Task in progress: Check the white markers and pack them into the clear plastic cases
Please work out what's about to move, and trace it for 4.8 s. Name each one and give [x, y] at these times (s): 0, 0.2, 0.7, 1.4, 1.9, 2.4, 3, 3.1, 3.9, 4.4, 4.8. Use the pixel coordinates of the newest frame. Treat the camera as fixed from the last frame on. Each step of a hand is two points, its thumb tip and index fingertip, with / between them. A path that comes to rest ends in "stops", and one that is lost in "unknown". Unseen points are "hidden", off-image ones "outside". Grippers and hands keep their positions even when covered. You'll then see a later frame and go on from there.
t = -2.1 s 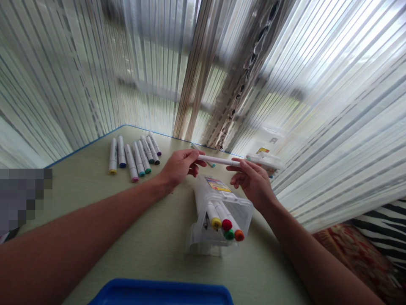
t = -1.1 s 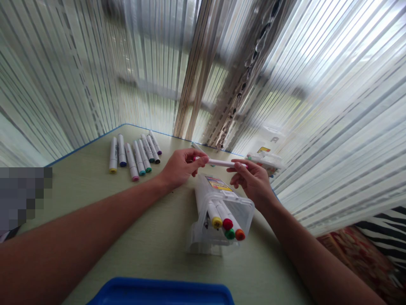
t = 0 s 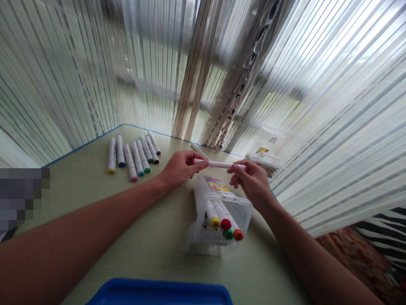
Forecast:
left hand: [210, 163]/[207, 163] [209, 162]/[207, 162] [199, 155]/[205, 155] [206, 160]/[206, 162] [203, 158]/[205, 157] [210, 162]/[207, 162] [204, 156]/[206, 160] [204, 156]/[205, 160] [215, 161]/[211, 157] [226, 173]/[225, 166] [211, 157]/[211, 155]
right hand: [233, 166]/[232, 167] [234, 165]/[232, 166] [242, 160]/[234, 160] [234, 166]/[232, 167] [236, 163]/[231, 163] [235, 164]/[230, 166] [242, 159]/[231, 163] [240, 160]/[231, 163] [222, 179]/[222, 172] [222, 178]/[220, 172] [223, 176]/[223, 170]

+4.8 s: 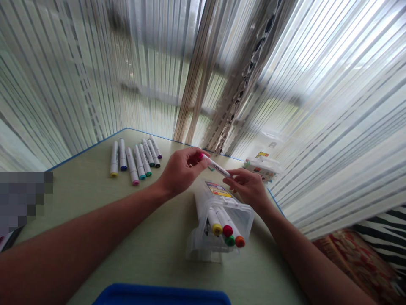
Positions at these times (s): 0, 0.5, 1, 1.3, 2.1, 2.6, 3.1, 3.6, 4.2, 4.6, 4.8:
white marker with magenta ends: [216, 167] [223, 172] [223, 173] [222, 173] [219, 171] [217, 170] [222, 175] [220, 171] [220, 167] stops
left hand: [212, 162]/[212, 160] [206, 170]/[204, 170] [206, 171]/[203, 171] [206, 172]/[203, 171] [217, 171]/[214, 167] [211, 167]/[209, 164] [204, 175]/[203, 175] [205, 171]/[203, 171] [204, 163]/[206, 162] stops
right hand: [224, 181]/[224, 175] [228, 179]/[231, 171] [225, 183]/[229, 174] [225, 183]/[229, 175] [226, 184]/[225, 178] [226, 182]/[226, 177] [226, 183]/[228, 175] [230, 176]/[230, 173] stops

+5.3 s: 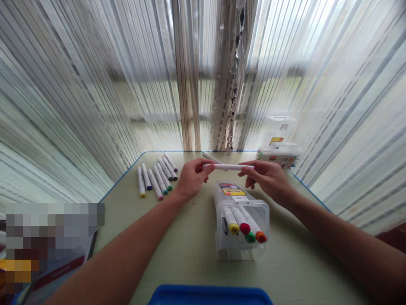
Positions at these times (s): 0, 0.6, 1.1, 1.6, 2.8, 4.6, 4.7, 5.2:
white marker with magenta ends: [228, 167] [229, 166] [228, 166] [231, 167] [231, 166] [326, 279] [300, 261] [264, 234]
left hand: [216, 167]/[215, 165] [216, 166]/[214, 166] [218, 167]/[216, 165] [215, 162]/[215, 169] [215, 165]/[214, 165] [213, 170]/[217, 171] stops

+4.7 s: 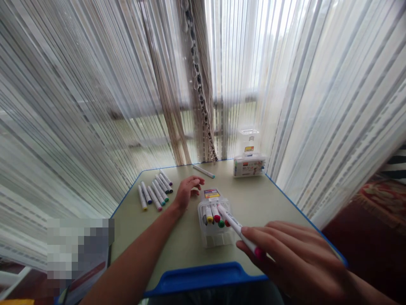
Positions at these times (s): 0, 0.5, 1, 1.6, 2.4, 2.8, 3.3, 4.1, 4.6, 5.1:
white marker with magenta ends: [237, 227] [226, 219] [223, 214] stops
white marker with teal ends: [204, 171] [204, 171] [204, 171] [204, 171] [203, 167] [209, 174] [210, 177] [210, 178] stops
left hand: [200, 181]/[203, 182] [199, 181]/[204, 183] [199, 181]/[204, 183] [199, 181]/[204, 183] [185, 171]/[186, 172] [192, 172]/[195, 173] [202, 178]/[201, 178] [202, 180]/[202, 178] [199, 180]/[201, 180] [202, 181]/[203, 182]
right hand: [253, 250]/[242, 242] [229, 236]/[225, 220] [220, 226]/[219, 211] [225, 173]/[228, 179] [214, 171]/[214, 171] [217, 176]/[217, 174] [218, 177]/[218, 177] [218, 177]/[217, 177] [217, 178]/[216, 178] [219, 180]/[218, 179]

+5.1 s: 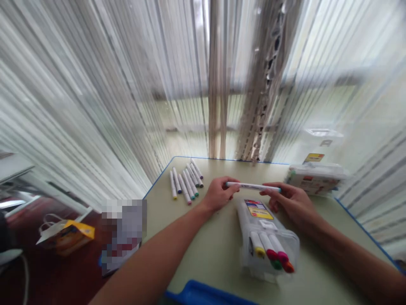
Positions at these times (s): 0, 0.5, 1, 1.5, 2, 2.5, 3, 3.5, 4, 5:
left hand: [243, 185]/[241, 184] [241, 186]/[242, 186] [243, 188]/[241, 185] [240, 184]/[240, 184] [243, 188]/[240, 186] [241, 185]/[241, 185] [239, 183]/[241, 184] [243, 189]/[240, 185] [242, 186]/[240, 186] [233, 176]/[239, 179]

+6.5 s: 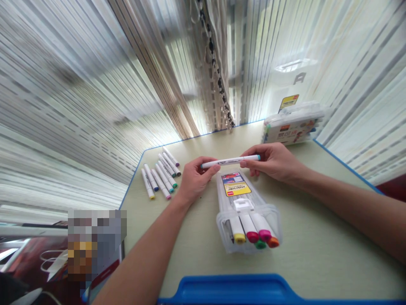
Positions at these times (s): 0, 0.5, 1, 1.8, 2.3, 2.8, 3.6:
left hand: [221, 167]/[218, 163] [211, 159]/[213, 155] [217, 163]/[216, 161] [206, 157]/[211, 155] [216, 163]/[215, 160] [216, 163]/[215, 162] [215, 164]/[214, 163]
right hand: [240, 167]/[240, 162] [246, 150]/[240, 149] [244, 152]/[242, 154] [250, 144]/[242, 147] [244, 155]/[243, 155] stops

